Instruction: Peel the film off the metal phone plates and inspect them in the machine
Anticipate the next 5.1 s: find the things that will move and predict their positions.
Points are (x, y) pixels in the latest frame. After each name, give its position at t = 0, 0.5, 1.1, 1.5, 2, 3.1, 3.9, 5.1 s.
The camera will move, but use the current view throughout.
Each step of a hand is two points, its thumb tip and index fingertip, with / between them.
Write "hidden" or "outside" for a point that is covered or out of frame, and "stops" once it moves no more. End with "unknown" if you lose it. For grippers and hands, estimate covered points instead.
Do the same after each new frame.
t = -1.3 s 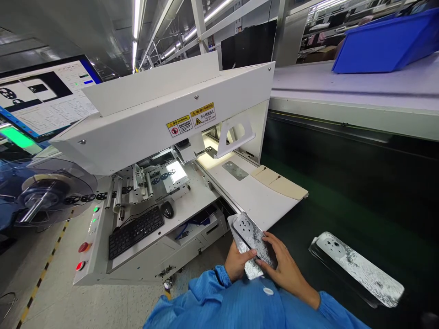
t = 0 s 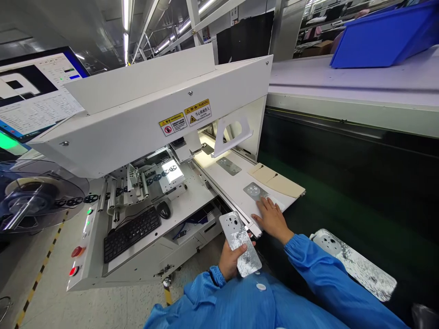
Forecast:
silver patterned phone back plate: (258, 194) (259, 192) (260, 188) (260, 187) (255, 184) (237, 178) stops
silver patterned phone back plate: (240, 244) (241, 243) (240, 243) (239, 242) (240, 243) (253, 249) (251, 249) (250, 246)
silver patterned phone back plate: hidden hidden hidden hidden hidden (240, 251) (237, 256) (241, 260)
left hand: (247, 245)/(243, 232) (248, 245)/(243, 232) (246, 244)/(242, 229) (246, 244)/(241, 230) (246, 244)/(242, 231) (248, 246)/(248, 240) (245, 249)/(245, 237) (252, 254)/(246, 240)
right hand: (254, 213)/(256, 202) (249, 210)/(253, 199) (247, 204)/(252, 194) (247, 203)/(252, 193) (246, 205)/(249, 194) (261, 257)/(264, 263) (257, 267)/(257, 251) (257, 267)/(256, 247)

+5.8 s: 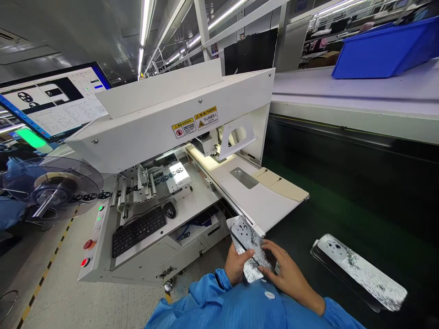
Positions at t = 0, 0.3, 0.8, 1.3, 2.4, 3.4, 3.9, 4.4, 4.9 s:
silver patterned phone back plate: (253, 244) (254, 241) (256, 234) (253, 230) (252, 229) (262, 194) (262, 190) (261, 187) (246, 177)
silver patterned phone back plate: (244, 255) (244, 255) (245, 251) (243, 248) (243, 247) (243, 243) stops
left hand: (254, 250)/(248, 238) (254, 248)/(248, 237) (252, 247)/(247, 235) (250, 244)/(246, 234) (250, 244)/(245, 233) (249, 242)/(245, 233) stops
right hand: (259, 264)/(260, 247) (259, 263)/(260, 246) (262, 258)/(263, 243) (260, 256)/(261, 241) (260, 256)/(260, 242) (261, 212)/(262, 203) (254, 211)/(259, 201) (252, 208)/(257, 198) (253, 211)/(254, 205)

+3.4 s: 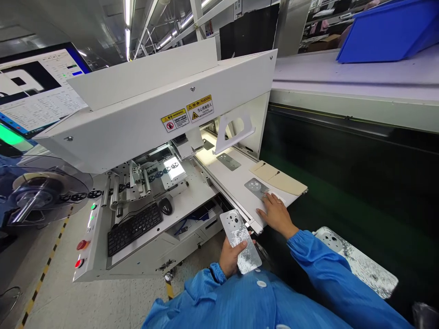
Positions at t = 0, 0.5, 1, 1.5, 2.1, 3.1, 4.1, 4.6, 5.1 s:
silver patterned phone back plate: (261, 192) (262, 187) (261, 184) (243, 176) stops
silver patterned phone back plate: (241, 241) (240, 242) (239, 242) (239, 241) (247, 242) (250, 244) (250, 237) stops
silver patterned phone back plate: hidden hidden hidden hidden hidden (237, 243) (241, 250) stops
right hand: (259, 208)/(260, 198) (252, 206)/(257, 196) (250, 203)/(255, 193) (251, 207)/(252, 200) (259, 244)/(255, 246) (265, 244)/(263, 244) (256, 259)/(256, 239) stops

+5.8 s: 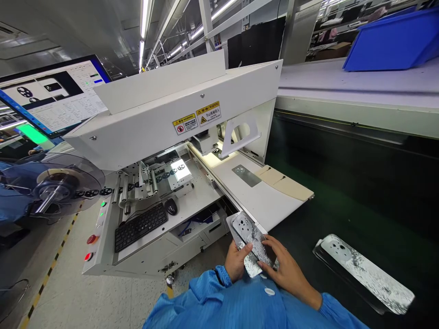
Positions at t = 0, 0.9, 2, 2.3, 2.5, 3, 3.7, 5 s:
silver patterned phone back plate: (254, 239) (247, 234) (254, 238) (254, 238) (255, 239) (254, 236) (259, 195) (256, 175)
silver patterned phone back plate: (244, 251) (244, 251) (245, 251) (245, 251) (245, 251) (245, 251) (244, 243) (240, 237)
left hand: (251, 244)/(249, 236) (250, 243)/(248, 235) (252, 244)/(249, 235) (252, 244)/(249, 236) (252, 244)/(249, 235) (251, 243)/(249, 234) (247, 241)/(246, 233) (243, 235)/(242, 227)
right hand: (259, 260)/(260, 243) (258, 259)/(259, 243) (259, 260)/(260, 242) (260, 260)/(260, 242) (260, 259)/(260, 243) (259, 259)/(261, 242) (266, 210)/(268, 200) (249, 200)/(253, 191)

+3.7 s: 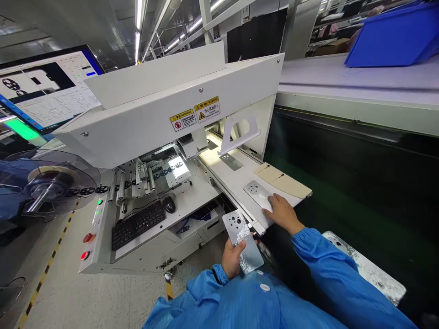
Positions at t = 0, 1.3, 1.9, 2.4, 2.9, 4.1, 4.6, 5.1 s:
silver patterned phone back plate: (261, 196) (257, 174) (252, 173) stops
silver patterned phone back plate: (243, 241) (239, 235) (239, 235) (245, 235) (253, 239) stops
left hand: (246, 240)/(244, 231) (242, 233)/(241, 225) (242, 233)/(241, 225) (240, 228)/(247, 226) (252, 238)/(252, 258) (260, 254)/(260, 266) stops
right hand: (264, 208)/(266, 198) (248, 198)/(252, 189) (247, 198)/(251, 190) (255, 243)/(252, 238) (261, 256)/(262, 239) (262, 262)/(259, 244) stops

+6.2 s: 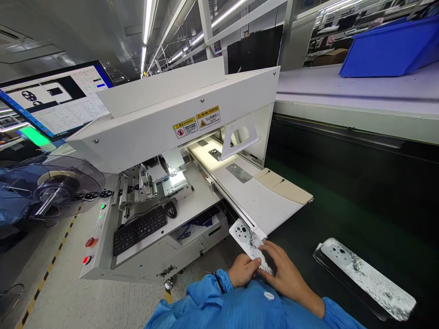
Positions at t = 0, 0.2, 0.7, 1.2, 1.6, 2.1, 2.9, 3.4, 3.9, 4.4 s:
silver patterned phone back plate: (252, 247) (253, 246) (254, 245) (272, 214) (266, 201) (264, 197) (266, 194) (263, 191) stops
left hand: (263, 257)/(260, 270) (263, 256)/(260, 270) (265, 253)/(260, 269) (264, 254)/(262, 268) (260, 253)/(260, 267) (259, 252)/(259, 265) (258, 250)/(257, 264) (260, 251)/(260, 265) (298, 285)/(288, 296) (313, 303)/(300, 313)
right hand: (260, 266)/(257, 248) (260, 266)/(257, 248) (261, 263)/(259, 246) (275, 229)/(276, 218) (271, 214)/(273, 203) (254, 215)/(258, 205) (257, 212)/(262, 202) (321, 242)/(327, 236) outside outside

